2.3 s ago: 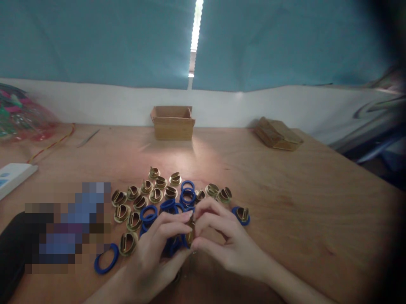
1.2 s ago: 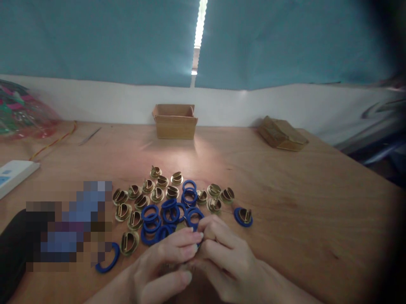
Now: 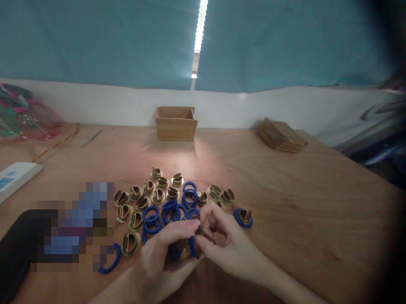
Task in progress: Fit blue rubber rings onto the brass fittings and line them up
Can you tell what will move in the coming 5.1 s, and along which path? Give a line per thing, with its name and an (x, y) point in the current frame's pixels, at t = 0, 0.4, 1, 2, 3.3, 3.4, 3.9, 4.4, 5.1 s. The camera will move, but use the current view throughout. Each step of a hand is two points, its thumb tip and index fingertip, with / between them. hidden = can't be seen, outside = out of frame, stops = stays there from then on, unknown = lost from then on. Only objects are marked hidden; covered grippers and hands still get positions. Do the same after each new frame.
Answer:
brass fitting with blue ring: (192, 243) (191, 240) (224, 188) (243, 188) stops
brass fitting: (216, 203) (216, 203) (216, 203) (215, 205) (175, 206) (173, 204) (179, 207) (189, 218) (195, 226)
blue rubber ring: (194, 216) (194, 216) (194, 216) (194, 216) (194, 219) (193, 219) (212, 211) (194, 222) (192, 219)
left hand: (191, 255)/(192, 232) (189, 245)/(200, 227) (191, 242)/(201, 226) (193, 243)/(195, 225) (171, 215)/(176, 199) (168, 212)/(173, 197) (177, 213)/(174, 199) (186, 221)/(193, 210) (186, 222)/(197, 220)
right hand: (199, 235)/(203, 232) (198, 246)/(195, 236) (229, 186)/(229, 192) (213, 211)/(215, 207) (194, 233)/(199, 234) (193, 234)/(198, 233) (215, 204)/(208, 204) (200, 214)/(201, 223) (200, 216)/(197, 225)

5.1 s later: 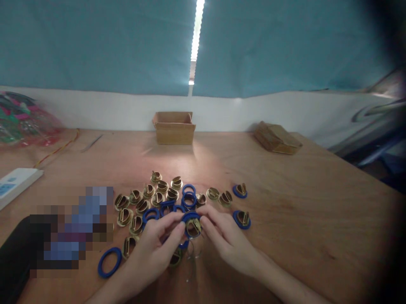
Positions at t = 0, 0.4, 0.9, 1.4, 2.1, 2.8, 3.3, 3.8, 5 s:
brass fitting: (193, 226) (196, 232) (197, 236) (198, 238) (195, 233) (193, 228) (194, 224) (190, 221) (183, 222)
blue rubber ring: (192, 220) (195, 226) (193, 231) (194, 230) (194, 229) (193, 225) (193, 224) (190, 220) (185, 219)
left hand: (186, 224)/(196, 222) (186, 227)/(191, 238) (188, 235)/(194, 244) (189, 239)/(201, 238) (186, 227)/(197, 229) (185, 223)/(196, 219) (194, 231)/(199, 219) (194, 229)/(192, 213) (183, 217)/(181, 212)
right hand: (199, 218)/(196, 227) (203, 220)/(200, 232) (202, 227)/(193, 230) (205, 235)/(194, 231) (202, 225)/(192, 233) (200, 222)/(197, 234) (201, 222)/(199, 233) (203, 213)/(203, 226) (187, 257)/(190, 242)

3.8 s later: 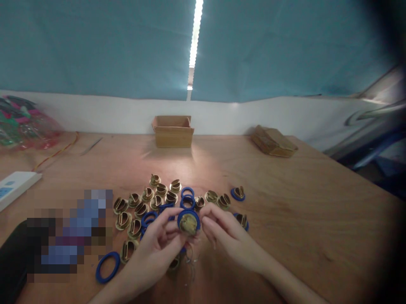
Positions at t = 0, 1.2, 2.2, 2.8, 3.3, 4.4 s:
brass fitting: (188, 224) (182, 225) (179, 223) (179, 226) (184, 235) (185, 239)
blue rubber ring: (188, 222) (184, 221) (182, 222) (180, 226) (187, 235) (189, 239)
thin wire clip: hidden hidden (185, 250) (194, 228) (194, 232) (193, 238)
left hand: (193, 231)/(190, 216) (181, 220)/(179, 215) (182, 223)/(178, 214) (189, 236)/(181, 213) (194, 248)/(190, 219) (196, 254)/(194, 227)
right hand: (202, 215)/(201, 228) (186, 260)/(188, 244) (189, 253)/(184, 254) (200, 226)/(202, 232) (198, 232)/(198, 236) (194, 241)/(198, 246)

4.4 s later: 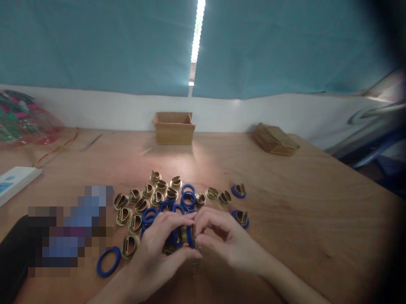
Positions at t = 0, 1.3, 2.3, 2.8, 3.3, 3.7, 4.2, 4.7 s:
brass fitting: (186, 235) (187, 234) hidden hidden (188, 227) (186, 239) (184, 237) (183, 237)
blue rubber ring: (190, 236) (185, 236) hidden hidden (183, 229) (192, 239) (186, 236) (181, 236)
left hand: (196, 250)/(194, 223) (187, 238)/(194, 225) (186, 237)/(195, 232) (184, 236)/(196, 232) (189, 239)/(192, 215) (194, 249)/(197, 225) (188, 243)/(193, 228) (187, 238)/(185, 224)
right hand: (195, 238)/(199, 243) (202, 238)/(192, 248) (205, 240)/(190, 245) (203, 241)/(188, 245) (193, 231)/(205, 230) (193, 232)/(201, 230) (207, 215)/(213, 228) (199, 229)/(201, 229)

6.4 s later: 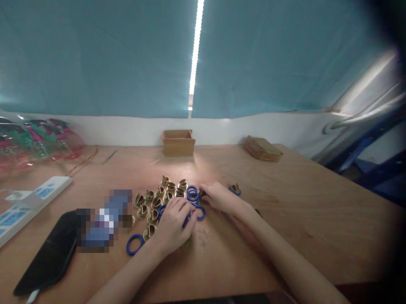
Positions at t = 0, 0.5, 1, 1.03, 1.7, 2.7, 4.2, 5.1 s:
brass fitting: (202, 193) (199, 193) (183, 219) (182, 222) outside outside outside outside
left hand: (194, 212)/(196, 214) (192, 208)/(191, 194) (192, 226)/(193, 210) (190, 229)/(192, 213) outside outside outside outside
right hand: (203, 197)/(200, 195) (201, 192)/(198, 189) (188, 218)/(186, 211) (188, 220)/(186, 212) (182, 222)/(183, 216) outside outside outside

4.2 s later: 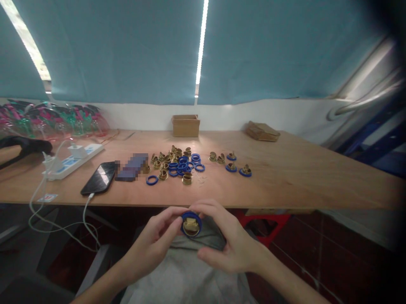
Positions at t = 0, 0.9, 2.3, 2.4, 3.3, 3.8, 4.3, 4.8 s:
brass fitting: (191, 225) (193, 232) (192, 224) (190, 222) (181, 215) (185, 223) (185, 222) (187, 232)
blue rubber ring: (192, 222) (192, 223) (192, 219) (191, 215) (181, 216) (185, 224) (184, 222) (182, 233)
thin wire clip: hidden hidden hidden hidden hidden (198, 180) (201, 176) (213, 226)
left hand: (184, 219)/(195, 210) (186, 225)/(193, 223) (189, 228)/(196, 211) (188, 222)/(197, 215) (188, 223)/(186, 204) (191, 234)/(191, 213) (194, 241)/(187, 210) (194, 252)/(187, 218)
right hand: (196, 246)/(192, 211) (200, 224)/(197, 231) (198, 223)/(193, 227) (199, 221)/(193, 225) (203, 179)/(207, 179) (200, 180)/(201, 176) (204, 177)/(201, 178) (212, 220)/(215, 225)

